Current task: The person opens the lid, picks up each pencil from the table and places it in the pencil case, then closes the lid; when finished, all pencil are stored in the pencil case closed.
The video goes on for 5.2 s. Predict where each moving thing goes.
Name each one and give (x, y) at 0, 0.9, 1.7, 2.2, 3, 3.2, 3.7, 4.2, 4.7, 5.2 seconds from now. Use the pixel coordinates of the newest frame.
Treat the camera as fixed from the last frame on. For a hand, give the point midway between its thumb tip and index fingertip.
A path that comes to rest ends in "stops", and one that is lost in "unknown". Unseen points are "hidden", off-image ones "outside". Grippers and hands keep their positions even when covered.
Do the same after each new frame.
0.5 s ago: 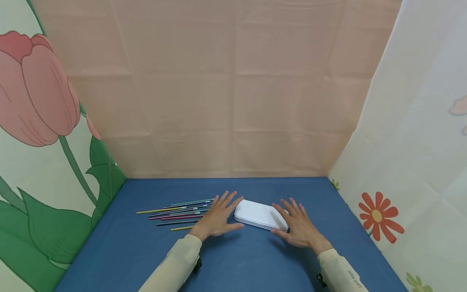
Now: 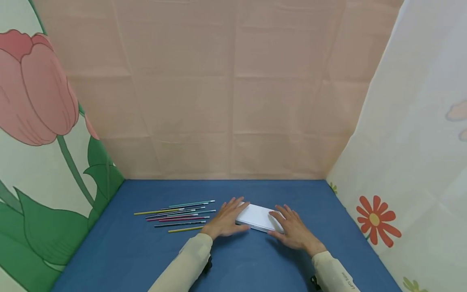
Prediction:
left hand: (246, 215) (250, 217) (249, 217) (250, 216) (246, 214) (243, 212) (240, 209) (240, 205) (239, 206) (239, 211)
right hand: (266, 223) (267, 223) (266, 223) (266, 222) (266, 221) (267, 220) (272, 210) (283, 201) (286, 200) (279, 210)

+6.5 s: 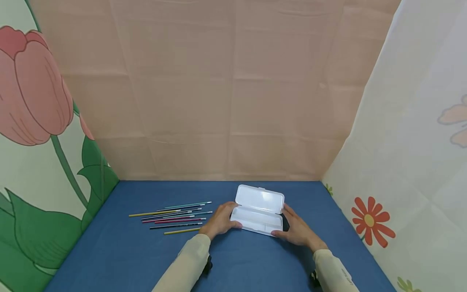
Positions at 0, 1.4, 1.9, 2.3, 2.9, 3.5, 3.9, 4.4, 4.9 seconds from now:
left hand: (238, 216) (234, 213) (216, 211) (201, 220) (194, 229) (192, 233) (191, 236) (191, 236) (196, 227)

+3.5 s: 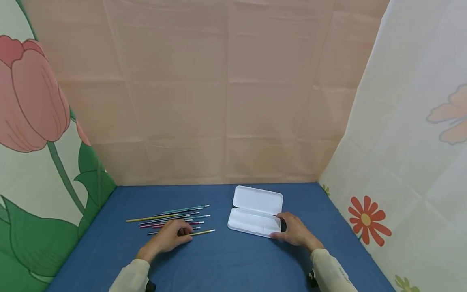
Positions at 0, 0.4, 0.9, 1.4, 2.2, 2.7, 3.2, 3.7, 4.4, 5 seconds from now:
yellow pencil: (189, 235) (189, 238) (189, 238) (195, 229) (218, 217) (233, 214) (240, 214) (246, 216) (250, 220) (254, 221)
left hand: (191, 237) (189, 240) (189, 239) (194, 230) (218, 218) (233, 214) (241, 215) (247, 217) (250, 219) (252, 222)

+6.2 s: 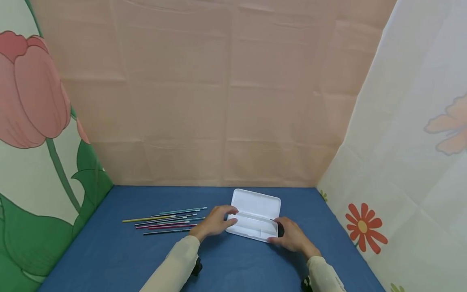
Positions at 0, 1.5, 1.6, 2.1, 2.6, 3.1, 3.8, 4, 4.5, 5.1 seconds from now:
dark pencil: (170, 232) (170, 232) (170, 232) (170, 232) (169, 234) (170, 234) (173, 230) (176, 227) (185, 225) (203, 219)
left hand: (235, 217) (172, 228) (172, 229) (166, 233) (163, 236) (163, 236) (168, 232) (171, 230) (179, 227) (198, 220)

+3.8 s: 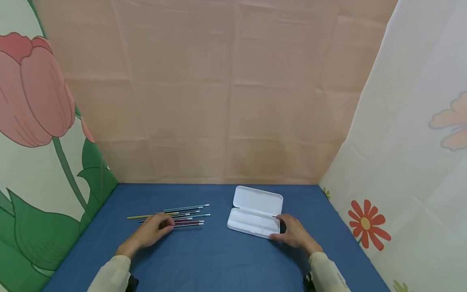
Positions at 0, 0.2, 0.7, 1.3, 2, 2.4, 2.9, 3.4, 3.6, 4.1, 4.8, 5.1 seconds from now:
dark pencil: (177, 226) (180, 224) (189, 222) (206, 216) (232, 217) (240, 217) (248, 216) (253, 220) stops
left hand: (172, 228) (175, 227) (183, 224) (201, 217) (224, 216) (233, 217) (242, 217) (248, 218) (248, 219) (249, 220) (248, 217) (244, 214)

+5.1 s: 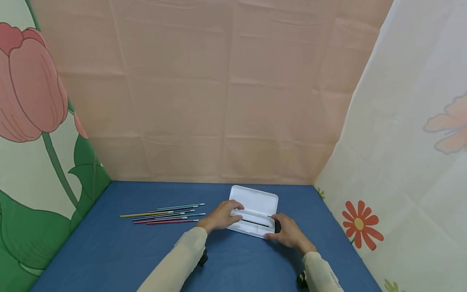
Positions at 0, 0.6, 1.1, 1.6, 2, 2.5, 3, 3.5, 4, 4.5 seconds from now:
left hand: (240, 213) (218, 209) (200, 208) (183, 209) (170, 212) (163, 218) (158, 224) (158, 226) (158, 227) (164, 222)

